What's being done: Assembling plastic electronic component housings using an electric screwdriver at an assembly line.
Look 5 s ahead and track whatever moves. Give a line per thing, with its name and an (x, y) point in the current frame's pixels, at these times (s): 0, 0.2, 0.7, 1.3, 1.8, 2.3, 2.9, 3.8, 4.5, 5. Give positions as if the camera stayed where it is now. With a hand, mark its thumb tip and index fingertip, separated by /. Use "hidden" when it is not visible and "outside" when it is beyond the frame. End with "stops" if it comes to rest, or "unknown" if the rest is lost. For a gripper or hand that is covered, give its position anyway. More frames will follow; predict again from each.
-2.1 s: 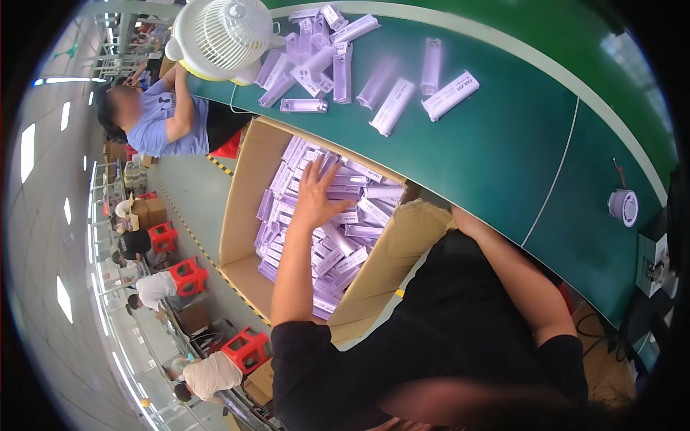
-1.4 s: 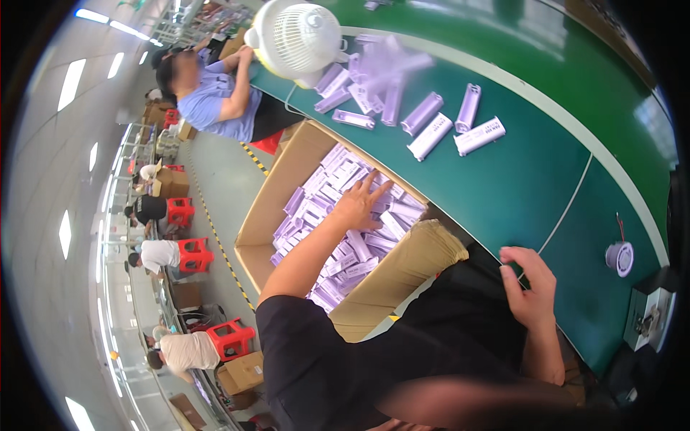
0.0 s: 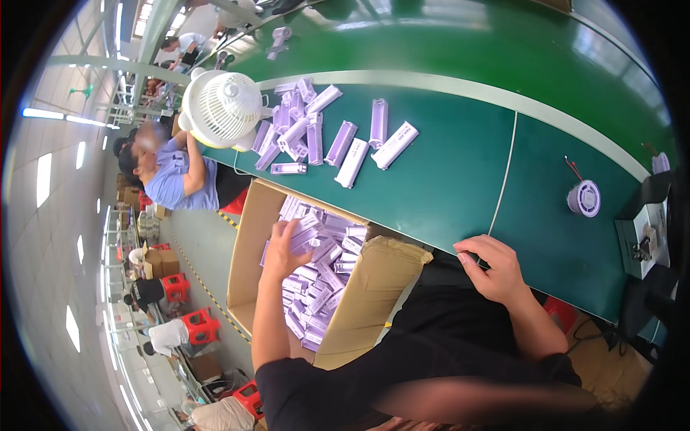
bunch of purple plastic housings: (300, 234) (295, 217) (424, 149) (383, 121) stops
bunch of purple plastic housings: hidden hidden hidden hidden hidden hidden hidden (296, 202) (310, 142) (311, 145)
left hand: (308, 252)/(297, 220) (301, 242)/(283, 202) (422, 183)/(415, 132) (305, 181)/(291, 178) (323, 245)/(293, 247) (338, 254)/(304, 232) (333, 241)/(307, 234) (322, 195)/(299, 193) (344, 138)/(316, 127) (317, 268)/(296, 270)

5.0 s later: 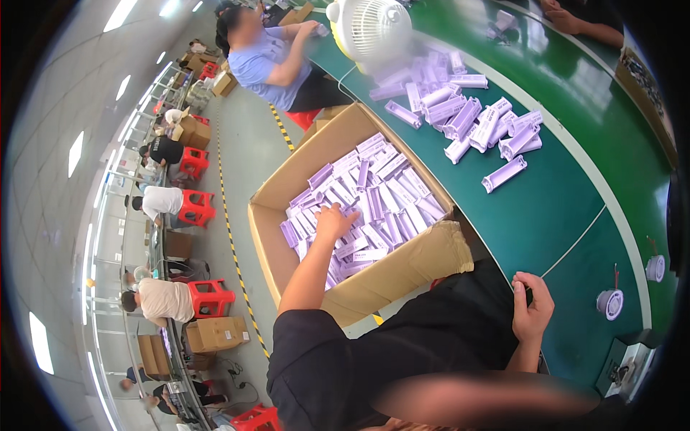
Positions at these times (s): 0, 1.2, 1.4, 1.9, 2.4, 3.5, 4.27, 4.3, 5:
bunch of purple plastic housings: hidden hidden hidden (328, 165) (553, 207) (525, 155) stops
left hand: (358, 215)/(335, 205) (359, 220)/(342, 207) (354, 216)/(338, 204) (351, 177)/(336, 155) (547, 225)/(566, 200) (392, 189)/(361, 181) (392, 191)/(368, 180) (388, 191)/(367, 180) (417, 160)/(419, 137)

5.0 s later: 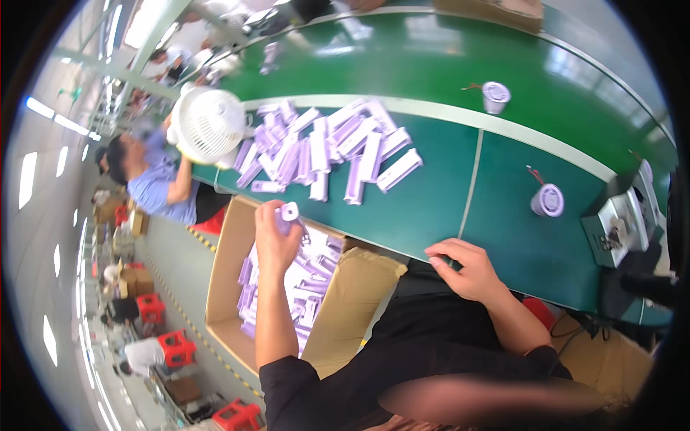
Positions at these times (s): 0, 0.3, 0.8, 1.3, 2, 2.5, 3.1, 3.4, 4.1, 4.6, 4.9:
round purple fan head with wires: (548, 200) (548, 200) (548, 200) (548, 200) (520, 237) (523, 236) (522, 233) (522, 232) (534, 245) (542, 247) (550, 246)
round purple fan head with wires: (495, 97) (495, 97) (465, 89) (448, 153) stops
long purple plastic housing: (287, 217) (347, 189) (354, 194) (404, 208) (438, 212) (477, 216) (491, 223) (501, 225) (534, 236) (537, 232) (547, 224)
black electric screwdriver: (652, 289) (652, 289) (652, 289) (652, 289) (652, 289) (652, 289) (652, 289) (652, 289) (652, 289) (652, 289) (664, 280)
left hand: (293, 223)/(281, 204) (341, 192)/(337, 158) (343, 202)/(348, 189) (408, 208)/(416, 187) (428, 222)/(439, 200) (463, 223)/(479, 205) (479, 229)/(496, 212) (493, 233)/(505, 208) (525, 247)/(558, 227) (529, 244)/(566, 224) (553, 231)/(563, 212)
right hand: (437, 258)/(435, 250) (478, 192)/(478, 175) (459, 100)/(474, 76) (483, 168)/(501, 133) (514, 248)/(523, 230) (516, 243)/(518, 238) (518, 238)/(521, 232) (516, 242)/(523, 231) (513, 255)/(539, 221) (579, 264)/(605, 263) (658, 283)/(665, 267)

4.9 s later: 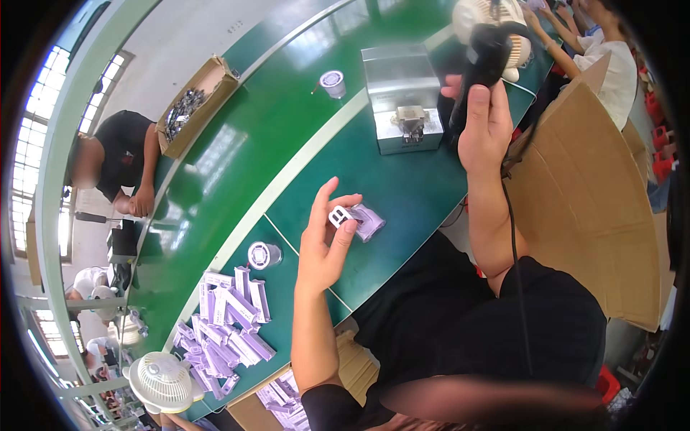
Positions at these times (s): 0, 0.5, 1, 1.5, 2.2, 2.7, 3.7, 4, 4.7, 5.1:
round purple fan head with wires: (368, 223) (366, 229) (367, 229) (367, 230) (365, 228) (363, 224) (223, 187) (195, 198) stops
round purple fan head with wires: (333, 84) (333, 84) (333, 84) (333, 84) (333, 84) (333, 84) (333, 84) (333, 84) (278, 168) (336, 250)
long purple plastic housing: (345, 218) (357, 209) (359, 208) (361, 208) (360, 210) (361, 212) (202, 175) (185, 187) stops
long purple plastic housing: hidden hidden hidden hidden hidden hidden hidden hidden (263, 295) (286, 301)
black electric screwdriver: (482, 70) (461, 30) (414, 42) (397, 75) (322, 112) (320, 118) (482, 96) (467, 91) stops
left hand: (352, 217)/(349, 189) (351, 200)/(369, 186) (354, 197)/(372, 186) (357, 197)/(373, 185) (353, 202)/(363, 182) (350, 203)/(365, 187) (197, 158)/(198, 161) (186, 198)/(182, 193) (270, 301)/(254, 295) (293, 303)/(277, 296)
right hand: (477, 84)/(469, 63) (462, 53)/(418, 17) (418, 32)/(380, 37) unknown

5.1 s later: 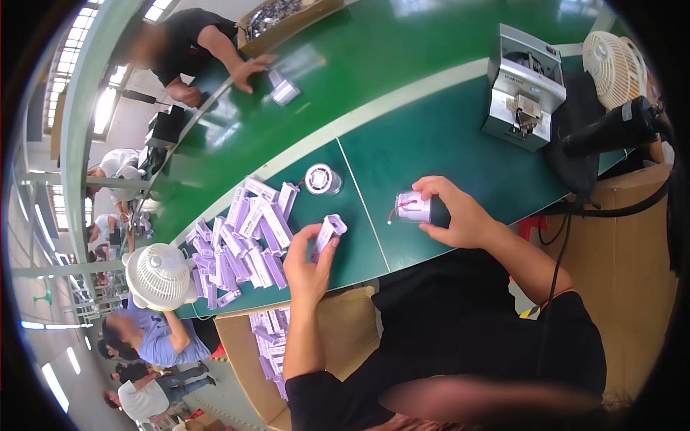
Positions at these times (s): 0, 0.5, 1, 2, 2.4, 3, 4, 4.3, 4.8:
round purple fan head with wires: (414, 207) (414, 209) (416, 209) (427, 212) (426, 211) (432, 213) (428, 217) stops
long purple plastic housing: (328, 237) (364, 248) (377, 236) (412, 213) (413, 205) (416, 193) (427, 194) stops
black electric screwdriver: (611, 129) (611, 129) (611, 129) (611, 129) (611, 129) (608, 118) (609, 86) (639, 119) (474, 71)
left hand: (334, 241)/(320, 229) (376, 258)/(362, 231) (376, 246)/(376, 217) (402, 225)/(415, 204) (400, 222)/(413, 206) (408, 212)/(439, 173) (421, 184)/(440, 177) (422, 181)/(440, 177) (417, 186)/(435, 179)
right hand: (427, 229)/(425, 196) (416, 219)/(413, 210) (414, 222)/(411, 215) (418, 231)/(418, 195) (418, 232)/(417, 194) (614, 121)/(613, 94) unknown

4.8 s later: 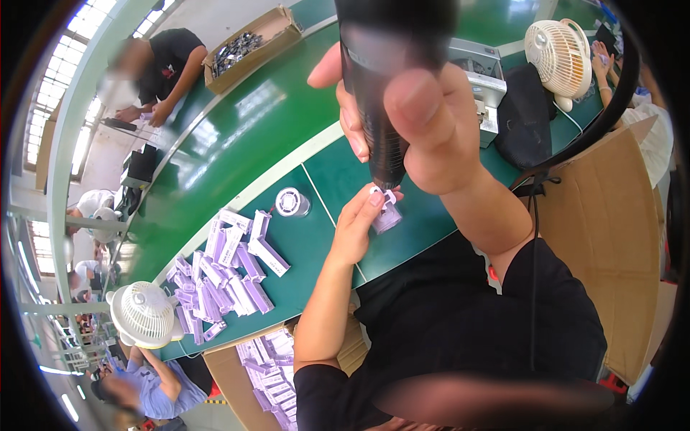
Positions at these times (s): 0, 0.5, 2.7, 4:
round purple fan head with wires: (292, 203) (292, 203) (292, 203) (360, 218)
round purple fan head with wires: (387, 218) (389, 217) (290, 101) (262, 123)
long purple plastic housing: (384, 199) (387, 203) hidden (252, 114)
black electric screwdriver: (388, 70) (370, 92) (530, 119) (540, 111)
left hand: (378, 193)/(395, 185) (374, 200)/(390, 183) (280, 86)/(266, 80) (297, 276)/(296, 263)
right hand: (408, 81)/(316, 79) (346, 137)/(337, 125) (507, 133)/(537, 128) (382, 235)/(357, 219)

